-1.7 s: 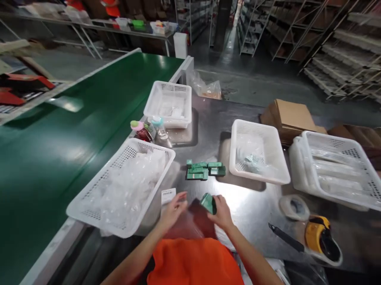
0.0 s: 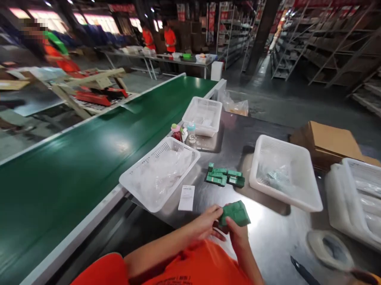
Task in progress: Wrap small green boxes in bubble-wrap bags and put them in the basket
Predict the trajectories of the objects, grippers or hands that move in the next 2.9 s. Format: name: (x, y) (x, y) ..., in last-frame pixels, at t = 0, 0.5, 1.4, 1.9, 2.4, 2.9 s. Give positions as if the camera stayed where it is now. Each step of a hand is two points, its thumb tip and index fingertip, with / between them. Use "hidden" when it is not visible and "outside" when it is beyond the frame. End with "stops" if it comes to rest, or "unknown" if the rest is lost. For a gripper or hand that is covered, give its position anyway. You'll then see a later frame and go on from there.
bunch of small green boxes: (235, 215) (247, 227) (238, 231) (230, 231) (238, 227) (236, 230)
clear bubble-wrap bag: hidden (162, 164) (218, 210) (218, 206) (218, 208) (213, 200)
left hand: (221, 205)/(221, 207) (167, 159)/(167, 162) (217, 194)/(214, 200) (226, 210)/(222, 217) (231, 212)/(227, 212) (221, 211)/(220, 212)
right hand: (227, 216)/(230, 206) (247, 226)/(245, 220) (237, 232)/(230, 220) (227, 230)/(222, 218) (239, 227)/(231, 217) (234, 233)/(227, 209)

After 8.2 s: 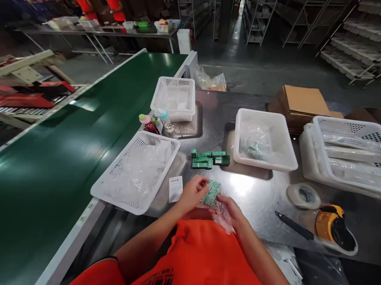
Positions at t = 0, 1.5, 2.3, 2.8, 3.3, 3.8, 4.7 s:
bunch of small green boxes: (211, 193) (231, 192) (214, 198) (232, 193) (240, 203) (229, 194) (217, 208)
clear bubble-wrap bag: (217, 204) (229, 200) (216, 206) (230, 202) (239, 210) (228, 203) (219, 214)
clear bubble-wrap bag: hidden (147, 157) (201, 187) (220, 184) (222, 190) (218, 182) (204, 190)
pile of clear bubble-wrap bags: (140, 172) (113, 178) (124, 172) (142, 165) (142, 167) (141, 171) (141, 171)
left hand: (209, 192)/(211, 188) (158, 159)/(156, 164) (178, 164)/(179, 164) (130, 170)/(115, 165) unknown
right hand: (214, 195)/(212, 194) (228, 192)/(229, 189) (216, 200)/(212, 199) (230, 196)/(232, 193) (240, 204)/(235, 199) (228, 192)/(227, 190) (219, 208)/(216, 200)

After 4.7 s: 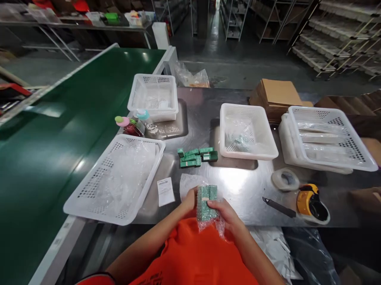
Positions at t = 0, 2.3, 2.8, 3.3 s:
bunch of small green boxes: (207, 203) (212, 189) (216, 178) (220, 174)
clear bubble-wrap bag: (209, 208) (211, 195) (215, 183) (220, 177)
clear bubble-wrap bag: (193, 188) (210, 179) (213, 172) (219, 171)
left hand: (204, 190)/(202, 197) (195, 194)/(200, 185) (204, 190)/(208, 187) (211, 196)/(215, 195)
right hand: (208, 202)/(206, 195) (210, 191)/(213, 188) unknown

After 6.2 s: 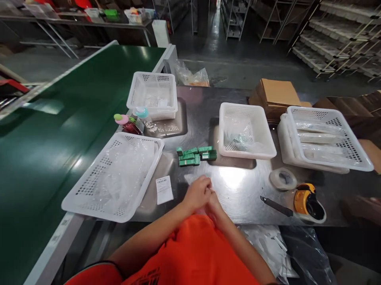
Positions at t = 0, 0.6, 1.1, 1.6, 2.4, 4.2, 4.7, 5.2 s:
bunch of small green boxes: hidden (197, 183) (241, 139) (236, 140) stops
clear bubble-wrap bag: hidden (198, 183) (244, 140) (237, 140) stops
clear bubble-wrap bag: (194, 184) (198, 182) (244, 140) (237, 140) stops
pair of small green boxes: (207, 153) (207, 153) (207, 153) (207, 153) (204, 153) (202, 182) (192, 196) (198, 187)
clear bubble-wrap bag: hidden hidden hidden (123, 169) (116, 169) (180, 177) (185, 186) (170, 181)
left hand: (204, 188)/(208, 189) (203, 197)/(210, 195) (193, 198)/(199, 202) (134, 179)/(130, 176) (108, 173)/(107, 174) (163, 184)/(158, 182) (190, 182)/(186, 184) (185, 181)/(188, 183)
right hand: (199, 185)/(200, 189) (216, 181)/(209, 191) (243, 144)/(242, 147) (232, 141)/(234, 135) (209, 156)/(207, 153) (197, 185)/(199, 182) (186, 205)/(187, 195) (193, 195)/(197, 190)

